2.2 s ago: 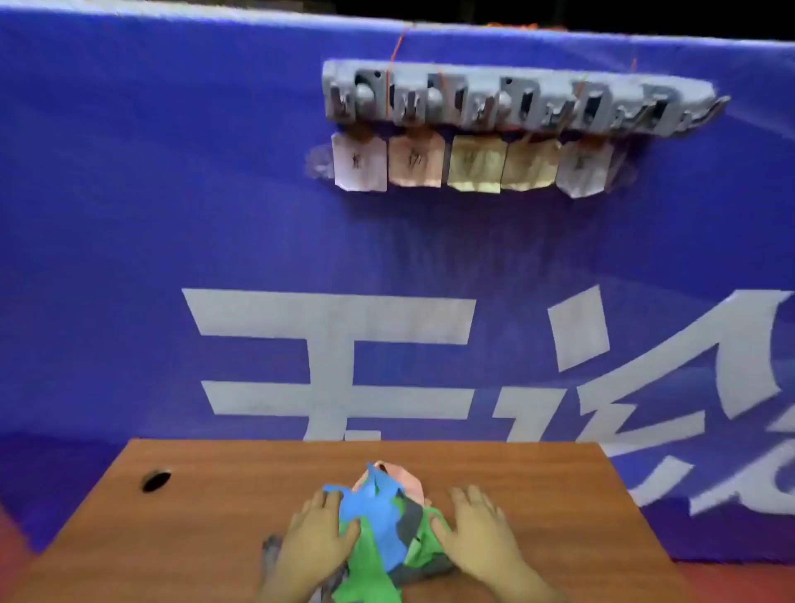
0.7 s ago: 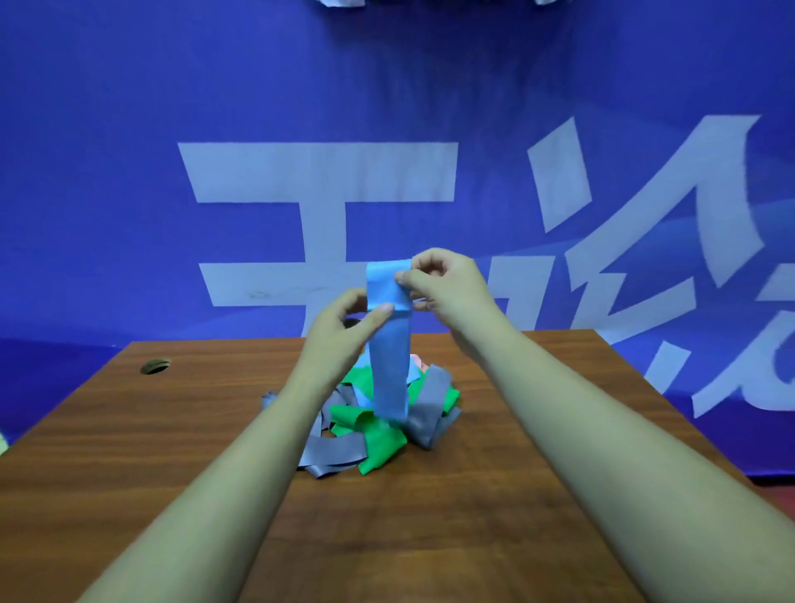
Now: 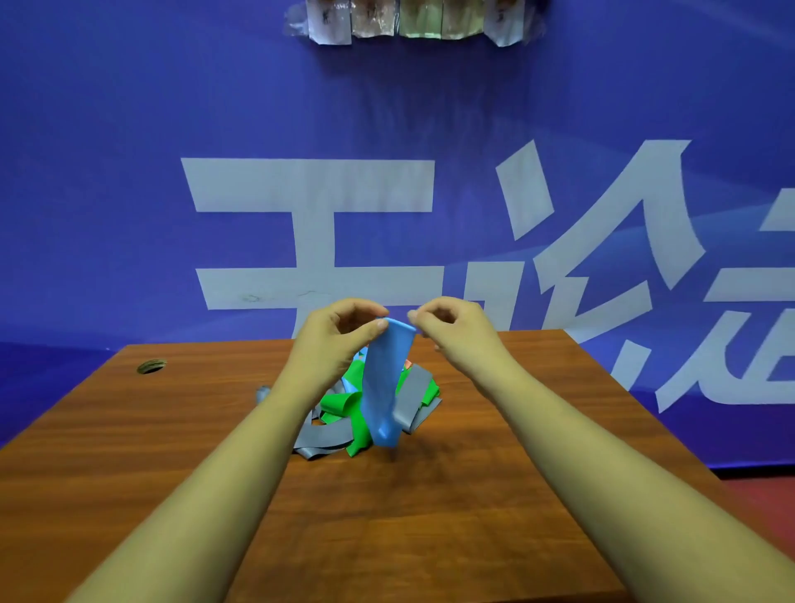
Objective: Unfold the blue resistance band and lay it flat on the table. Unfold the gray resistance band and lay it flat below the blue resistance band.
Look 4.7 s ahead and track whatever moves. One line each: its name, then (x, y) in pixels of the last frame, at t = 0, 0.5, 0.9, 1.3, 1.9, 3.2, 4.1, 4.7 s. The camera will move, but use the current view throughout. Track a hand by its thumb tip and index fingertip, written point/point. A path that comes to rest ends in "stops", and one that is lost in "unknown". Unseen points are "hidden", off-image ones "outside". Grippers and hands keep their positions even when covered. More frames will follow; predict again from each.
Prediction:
blue resistance band: (385, 379) (375, 406) (388, 426) (389, 475) (382, 487) stops
gray resistance band: (414, 398) (414, 398) (414, 398) (414, 398) (414, 398) (409, 360) (426, 380) (425, 388)
green resistance band: (344, 405) (344, 405) (344, 405) (344, 405) (344, 405) (373, 406) (353, 391) (363, 432)
left hand: (384, 322)/(387, 316) (379, 383)/(386, 364) (370, 476)/(376, 466) (316, 480)/(315, 467) (292, 485)/(287, 473) (372, 384)/(367, 382) (317, 372)/(322, 376) (389, 395)/(391, 403)
right hand: (409, 315)/(413, 325) (381, 309)/(380, 314) (441, 330)/(435, 334) (482, 432)/(478, 432) (474, 469)/(476, 461) (403, 329)/(404, 331) (445, 355)/(437, 354) (426, 352)/(415, 344)

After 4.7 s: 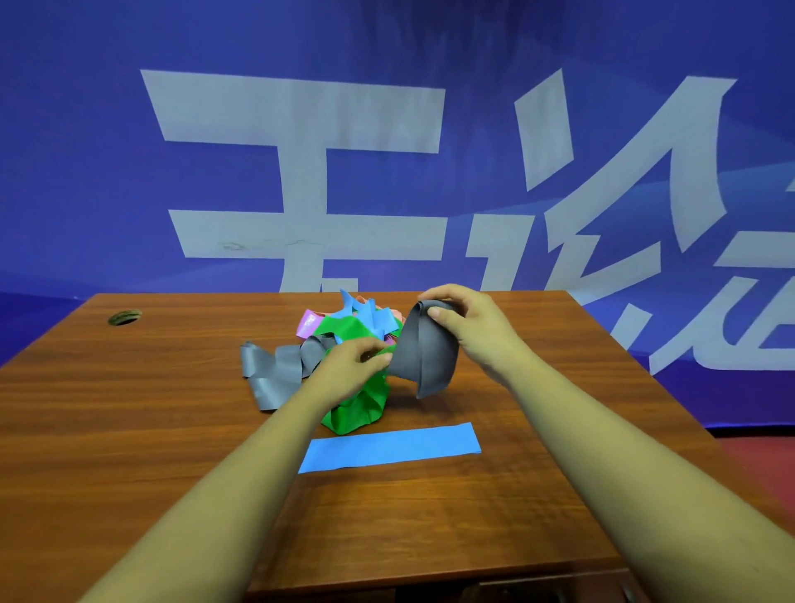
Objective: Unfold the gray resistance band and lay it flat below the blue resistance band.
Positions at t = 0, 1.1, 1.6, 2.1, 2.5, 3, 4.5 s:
gray resistance band: (426, 348) (407, 376) (396, 368) (392, 486) (375, 506) stops
gray resistance band: (281, 385) (281, 385) (281, 385) (281, 385) (281, 385) (281, 385) (225, 379)
green resistance band: (360, 395) (335, 404) stops
left hand: (388, 355)/(390, 364) (396, 338)/(402, 345) (392, 423)/(392, 393) (322, 505)/(333, 460) (302, 535)/(306, 497) (272, 465)/(277, 454) (211, 315)/(208, 314)
right hand: (432, 310)/(420, 299) (410, 357)/(411, 354) (438, 354)/(445, 360) (464, 469)/(454, 456) (464, 479)/(456, 471) (420, 448)/(414, 435) (288, 319)/(289, 317)

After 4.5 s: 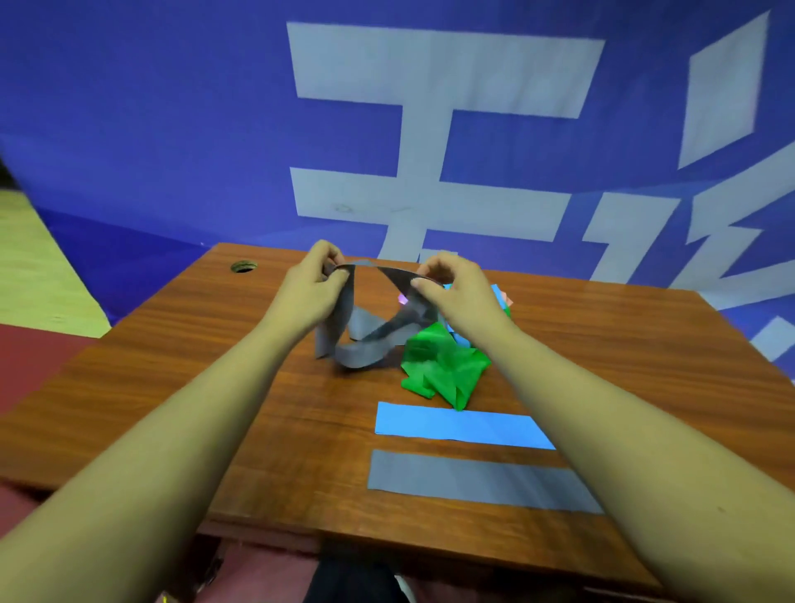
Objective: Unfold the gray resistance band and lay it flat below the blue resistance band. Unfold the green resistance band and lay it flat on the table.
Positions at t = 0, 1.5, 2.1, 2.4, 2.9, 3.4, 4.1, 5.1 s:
gray resistance band: (370, 333) (463, 325) (494, 337) (492, 352) (491, 418) (486, 481) stops
green resistance band: (443, 363) (443, 363) (443, 363) (443, 363) (443, 363) (443, 363) (443, 363) (460, 352)
left hand: (344, 270)/(342, 270) (465, 293)/(462, 285) (505, 324)/(509, 329) (485, 399)/(478, 377) (421, 452)/(415, 418) (401, 500)/(405, 465) (410, 429)/(414, 422) (435, 335)/(435, 339)
right hand: (416, 284)/(420, 281) (476, 288)/(461, 261) (533, 235)/(532, 243) (578, 278)/(578, 282) (592, 400)/(595, 405) (596, 471)/(602, 481) (560, 441)/(560, 419) (492, 332)/(497, 312)

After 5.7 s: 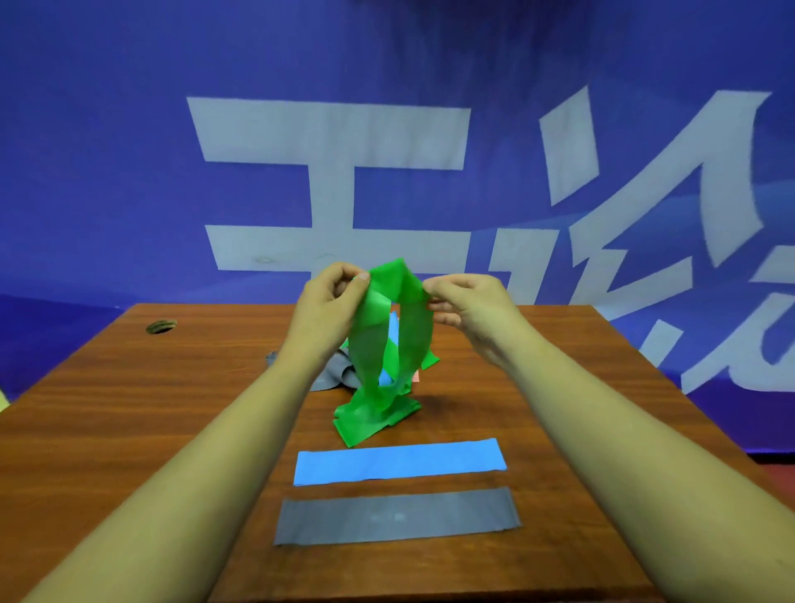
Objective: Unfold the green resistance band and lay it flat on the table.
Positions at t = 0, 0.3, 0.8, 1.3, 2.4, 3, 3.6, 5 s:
green resistance band: (389, 326) (419, 357) (472, 378) (474, 406) (453, 386) (487, 406) (525, 417) (619, 455)
left hand: (367, 275)/(368, 290) (382, 262)/(386, 283) (425, 343)/(429, 346) (437, 330)/(445, 330) (445, 324)/(442, 313) (455, 424)/(453, 428) (425, 427)/(407, 432) (521, 434)/(517, 428)
right hand: (423, 290)/(421, 291) (446, 295)/(454, 298) (477, 277)/(480, 285) (457, 285)/(455, 292) (446, 300)/(444, 303) (549, 301)/(553, 300) (606, 371)/(600, 367) (694, 437)/(692, 429)

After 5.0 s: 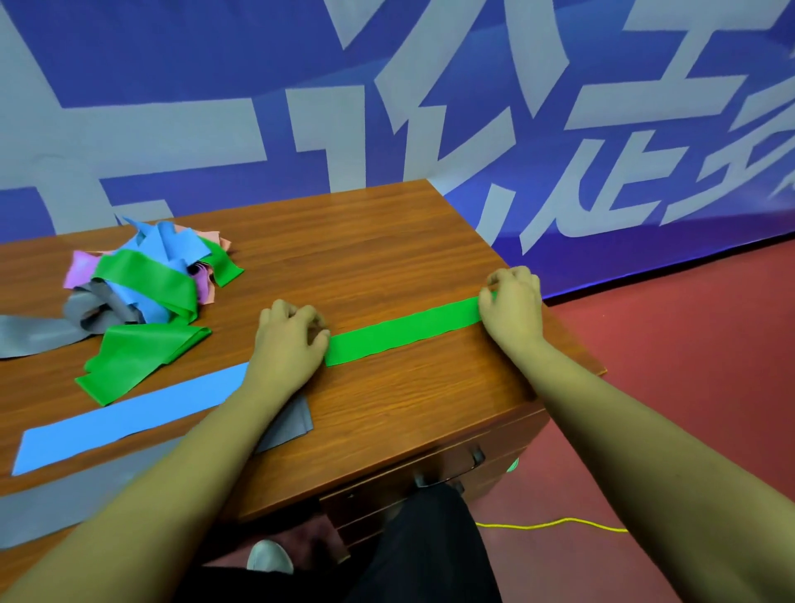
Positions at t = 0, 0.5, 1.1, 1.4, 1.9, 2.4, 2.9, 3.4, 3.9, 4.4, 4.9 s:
green resistance band: (404, 331) (427, 314) stops
green resistance band: (152, 281) (152, 281) (144, 288) (133, 262) (108, 253) (117, 283) (96, 184) (112, 274) (155, 226) (309, 291) (402, 320)
left hand: (323, 333)/(320, 328) (154, 314)/(152, 295) (121, 284)/(102, 270) (85, 246)/(58, 246) (21, 194)/outside (79, 250)/(63, 228) (62, 112)/(56, 116) (60, 110)/(63, 118) (177, 213)/(200, 201) (264, 354)/(265, 350) (320, 336)/(322, 331)
right hand: (490, 292)/(492, 285) (254, 291)/(262, 281) (167, 299)/(178, 292) (153, 240)/(165, 239) (118, 248)/(141, 244) (130, 217)/(126, 215) (92, 102)/(57, 81) (77, 117)/(93, 123) (145, 39)/(138, 45) (412, 185)/(408, 187) (499, 271)/(500, 279)

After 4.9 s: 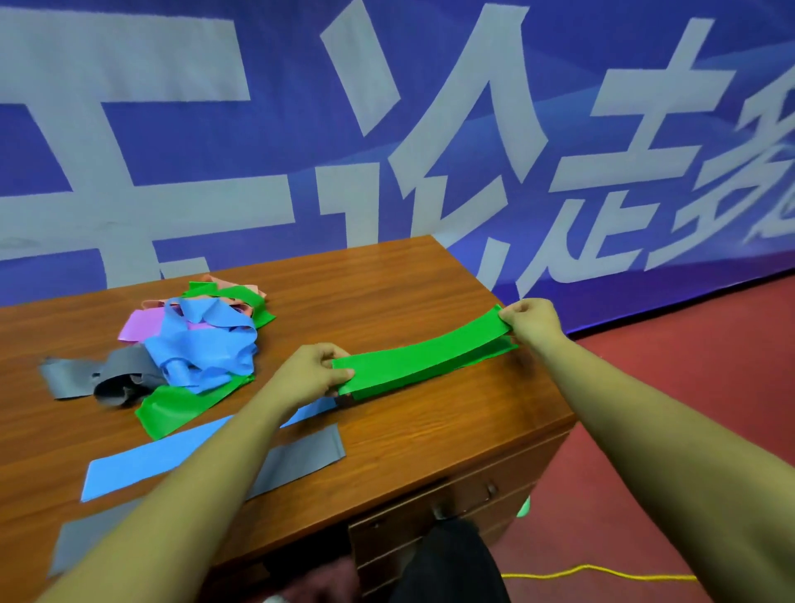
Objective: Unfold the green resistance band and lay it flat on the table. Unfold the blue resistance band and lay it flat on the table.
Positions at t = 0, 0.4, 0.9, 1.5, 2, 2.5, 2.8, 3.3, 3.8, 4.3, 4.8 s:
green resistance band: (420, 357) (428, 361) (431, 365) (387, 374) stops
green resistance band: (180, 405) (180, 405) (180, 405) (180, 405) (180, 405) (180, 405) (180, 405) (180, 405) (163, 396) (220, 357) (205, 362)
blue resistance band: (204, 344) (204, 344) (204, 344) (204, 344) (207, 349) (179, 242) (223, 240) (276, 260) (315, 307) (301, 303) (263, 271)
blue resistance band: hidden hidden hidden hidden hidden (204, 333) (241, 381) (265, 375) (273, 370) (248, 328) (248, 328)
left hand: (350, 372)/(352, 368) (356, 370)/(357, 358) (356, 374)/(356, 368) (222, 362)/(217, 346) (205, 372)/(198, 362) (151, 232)/(162, 237) (186, 224)/(193, 233) (233, 245)/(221, 213) (251, 386)/(243, 366) (237, 305)/(231, 292) (279, 267)/(277, 251)
right hand: (502, 313)/(503, 320) (503, 327)/(503, 332) (504, 335)/(507, 336) (330, 332)/(337, 321) (261, 354)/(268, 361) (235, 230)/(236, 236) (269, 220)/(268, 221) (298, 235)/(301, 219) (309, 274)/(298, 261) (308, 258)/(293, 255) (261, 178)/(256, 175)

